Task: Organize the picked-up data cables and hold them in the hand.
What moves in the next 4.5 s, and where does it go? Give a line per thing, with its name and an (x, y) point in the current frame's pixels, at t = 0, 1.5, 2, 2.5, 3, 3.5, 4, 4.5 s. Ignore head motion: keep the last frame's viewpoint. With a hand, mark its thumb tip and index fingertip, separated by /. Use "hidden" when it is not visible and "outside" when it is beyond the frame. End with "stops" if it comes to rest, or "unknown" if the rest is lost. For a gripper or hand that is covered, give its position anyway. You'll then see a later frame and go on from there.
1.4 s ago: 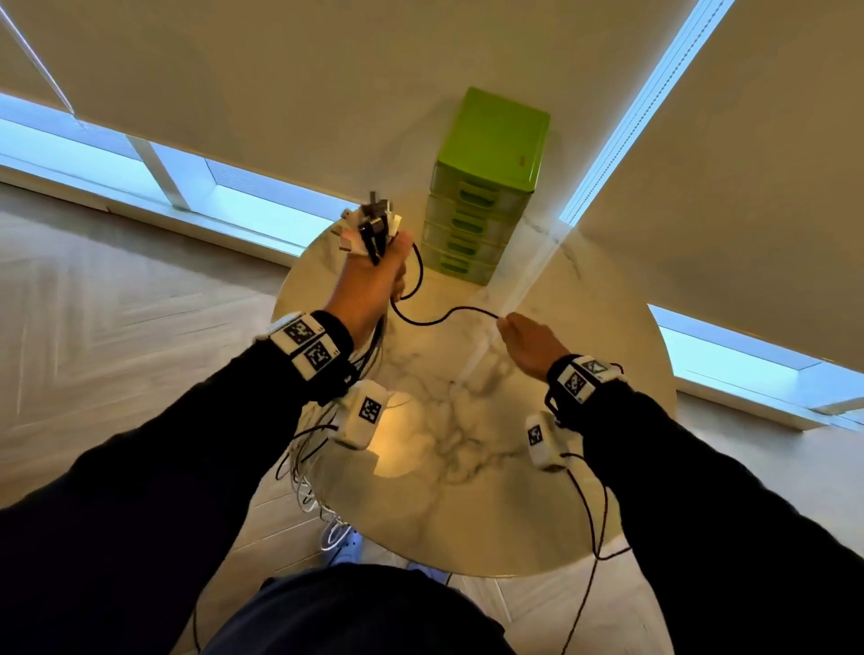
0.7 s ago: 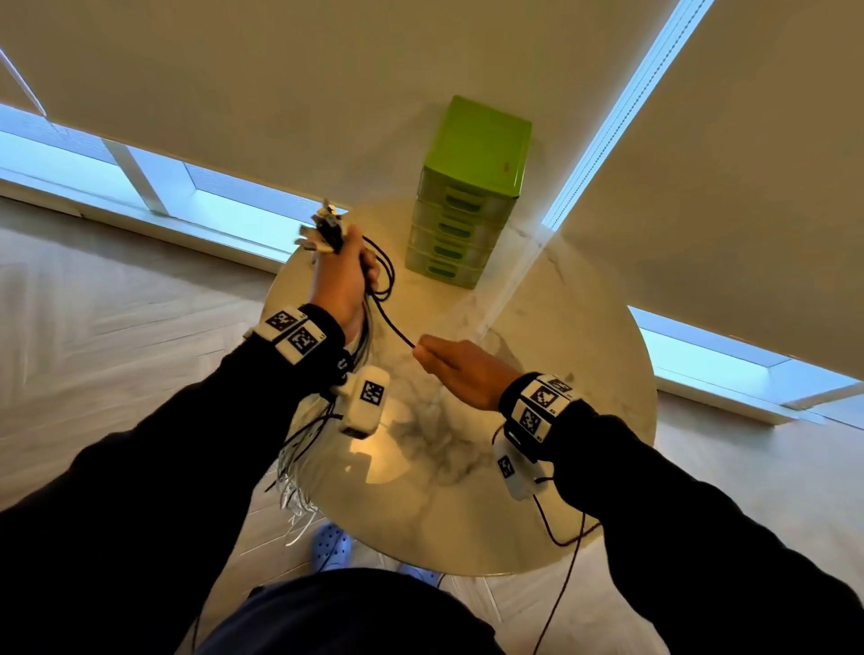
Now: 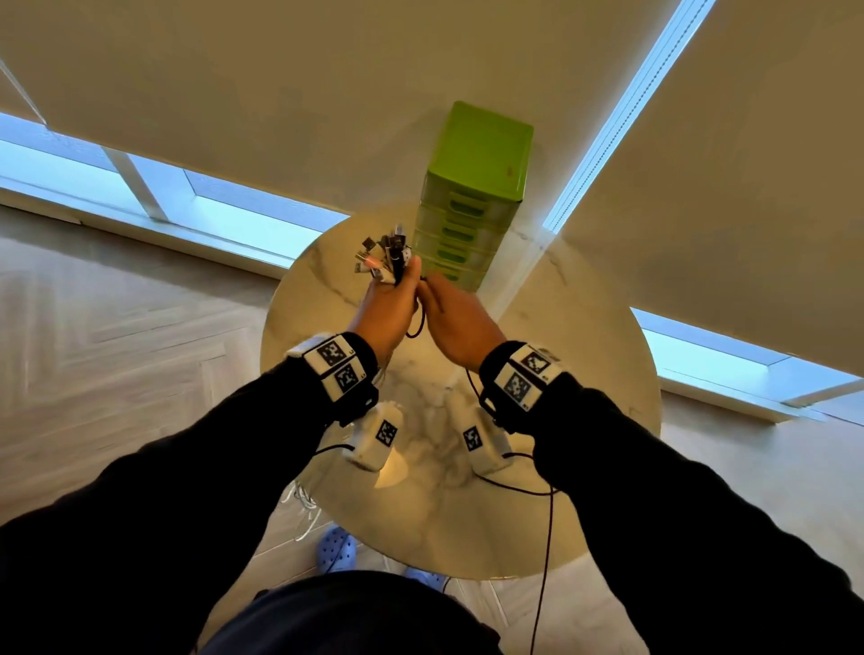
bundle of black and white data cables: (398, 284) (340, 235) (261, 226) (127, 322) (101, 325) (92, 332) (66, 315) (100, 309)
left hand: (421, 250)/(428, 283) (341, 200)/(351, 229) (273, 185)/(286, 210) (128, 278)/(152, 295) (109, 270)/(129, 278) (112, 283)/(132, 284) (53, 258)/(76, 282) (95, 257)/(113, 287)
right hand: (418, 281)/(417, 298) (461, 357)/(472, 375) (398, 325)/(400, 345) (206, 416)/(218, 360) (143, 427)/(129, 424) (152, 415)/(156, 405) (255, 417)/(261, 399) (144, 346)/(149, 338)

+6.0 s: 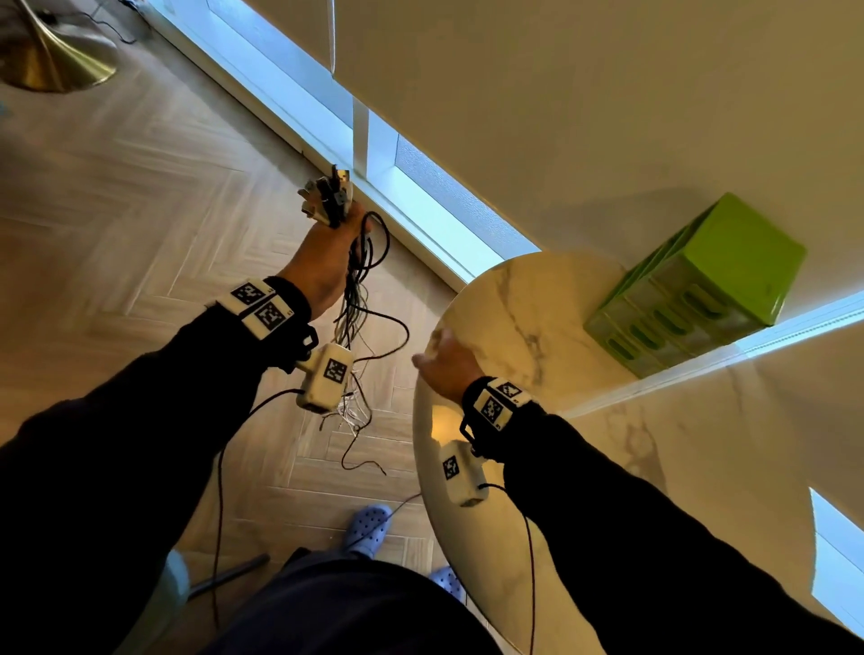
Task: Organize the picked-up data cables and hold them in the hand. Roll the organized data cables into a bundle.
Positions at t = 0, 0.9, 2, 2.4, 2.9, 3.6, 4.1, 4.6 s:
bundle of black and white data cables: (351, 257) (364, 274) (338, 276) (360, 280) (416, 298) (468, 256) (546, 350) (565, 356)
left hand: (357, 203)/(374, 229) (387, 237)/(394, 266) (355, 213)/(368, 245) (383, 214)/(382, 253) (461, 248)/(446, 276) (451, 276)/(439, 276) (468, 413)/(453, 411) (474, 369)/(472, 349)
right hand: (413, 353)/(426, 341) (410, 282)/(435, 247) (388, 304)/(386, 311) (420, 405)/(430, 383) (404, 299)/(396, 306) (460, 227)/(480, 252) (591, 260)/(616, 272) (662, 307)/(686, 324)

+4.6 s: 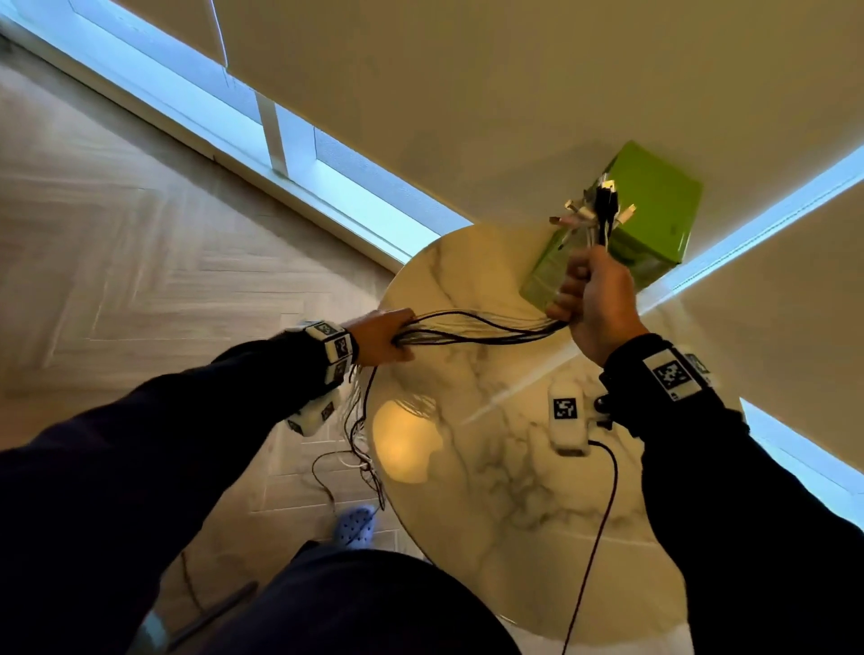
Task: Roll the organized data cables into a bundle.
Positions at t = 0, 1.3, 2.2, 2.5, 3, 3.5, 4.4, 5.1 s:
bundle of black and white data cables: (493, 328) (606, 423) (608, 363) (597, 358) (579, 359) (587, 364) (587, 336) (551, 365)
left hand: (412, 356)/(406, 337) (590, 403)/(579, 395) (548, 358)/(526, 368) (557, 321)/(571, 335) (571, 327)/(592, 344) (598, 318)/(600, 342) (534, 429)/(504, 426) (534, 371)/(528, 358)
right hand: (570, 264)/(591, 277) (603, 364)/(577, 367) (616, 386)/(615, 384) (580, 361)/(574, 356) (545, 385)/(554, 382) (561, 360)/(544, 370) (563, 336)/(577, 355) (538, 392)/(539, 394)

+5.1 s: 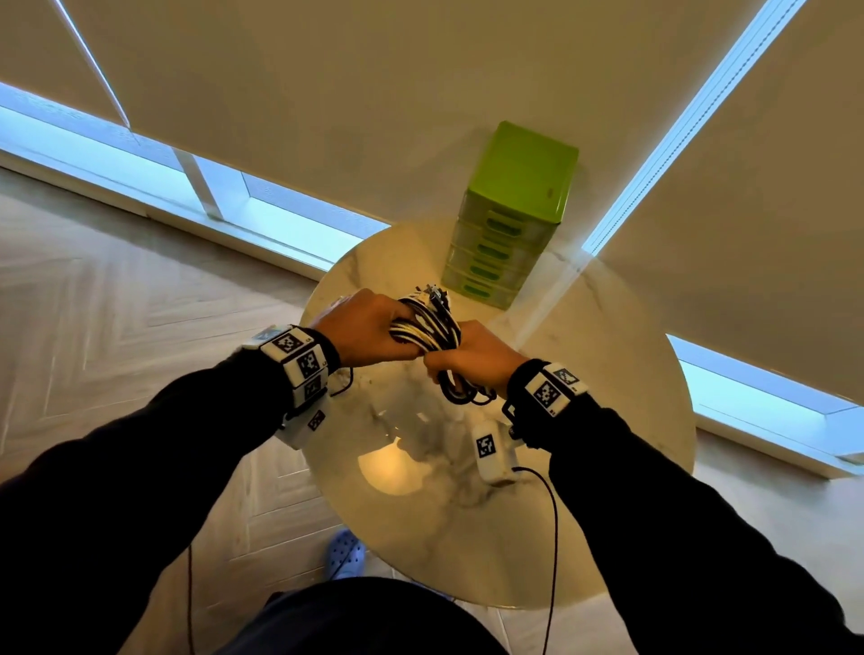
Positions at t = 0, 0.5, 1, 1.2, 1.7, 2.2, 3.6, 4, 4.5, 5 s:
bundle of black and white data cables: (439, 340) (473, 330) (475, 317) (479, 324) (486, 328) (488, 330) (574, 287) (550, 292) (531, 317) (517, 337)
left hand: (422, 349)/(418, 339) (433, 293)/(430, 304) (479, 282)/(486, 307) (468, 281)/(477, 290) (466, 281)/(466, 287) (526, 293)/(492, 299) (470, 342)/(458, 328) (488, 307)/(506, 316) (509, 278)/(527, 286) (513, 280)/(502, 301)
right hand: (432, 369)/(433, 371) (441, 333)/(465, 358) (437, 345)/(446, 315) (450, 349)/(450, 330) (450, 346)/(448, 325) (461, 352)/(467, 344) (537, 288)/(547, 287) (507, 288)/(516, 282) (498, 313)/(493, 311) (484, 367)/(475, 339)

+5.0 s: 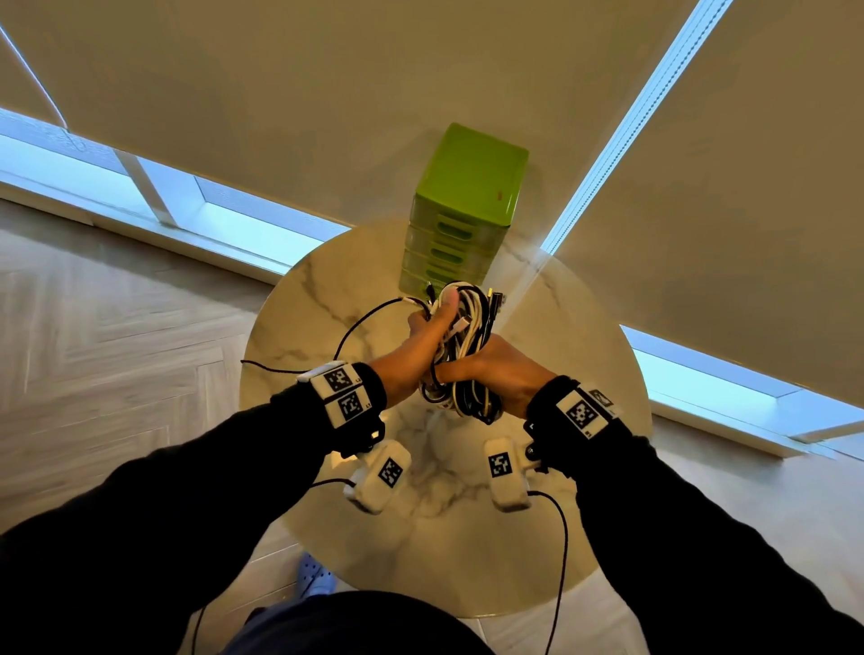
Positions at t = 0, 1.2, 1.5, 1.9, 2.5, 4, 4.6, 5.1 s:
bundle of black and white data cables: (466, 344) (477, 341) (476, 343) (487, 350) (519, 338) (459, 342) (490, 335) (464, 351)
left hand: (457, 288)/(453, 307) (435, 364)/(430, 360) (406, 348)/(401, 351) (407, 350)/(403, 350) (434, 354)/(426, 376) (428, 267)/(465, 311) (429, 331)/(422, 328) (441, 315)/(452, 307)
right hand: (432, 378)/(424, 349) (450, 367)/(449, 355) (458, 367)/(468, 356) (458, 371)/(464, 374) (487, 348)/(489, 353) (430, 365)/(427, 341) (460, 357)/(461, 347) (435, 374)/(436, 356)

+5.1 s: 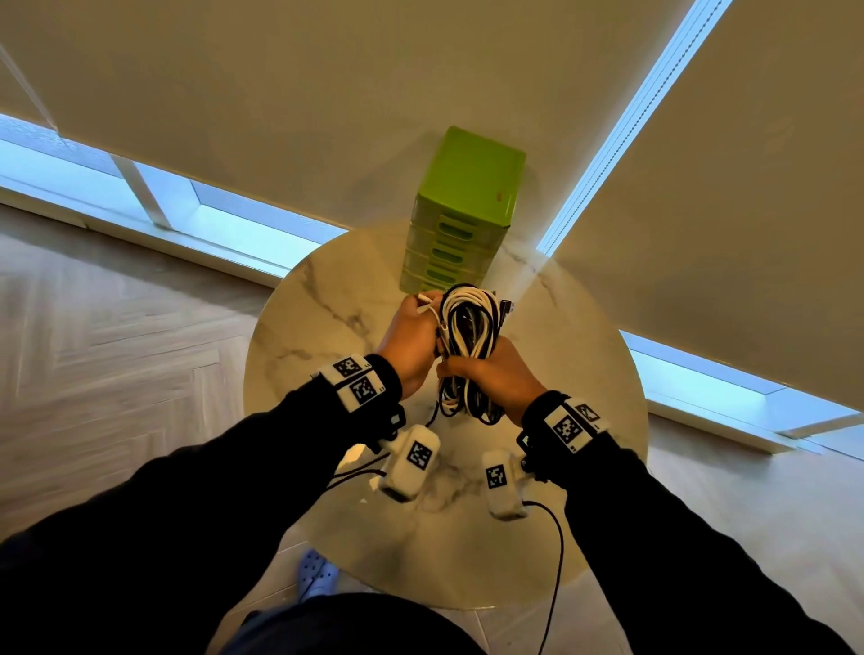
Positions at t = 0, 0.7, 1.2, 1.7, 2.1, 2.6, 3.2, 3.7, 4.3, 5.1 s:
bundle of black and white data cables: (468, 346) (481, 343) (478, 347) (508, 322) (508, 315) (479, 340) (470, 339) (505, 307) (484, 323) (470, 329)
left hand: (445, 311)/(456, 303) (438, 315)/(456, 311) (451, 305)/(469, 329) (454, 361)/(467, 384) (455, 374)/(440, 411) (414, 292)/(430, 308) (447, 289)/(480, 308) (449, 336)/(442, 374) (420, 289)/(423, 313) (430, 286)/(469, 301)
right hand: (440, 368)/(441, 351) (451, 358)/(448, 341) (447, 362)/(445, 343) (475, 334)/(478, 327) (472, 319)/(472, 327) (453, 361)/(452, 347) (443, 364)/(442, 340) (472, 302)/(466, 311) (454, 345)/(454, 332) (443, 344)/(449, 315)

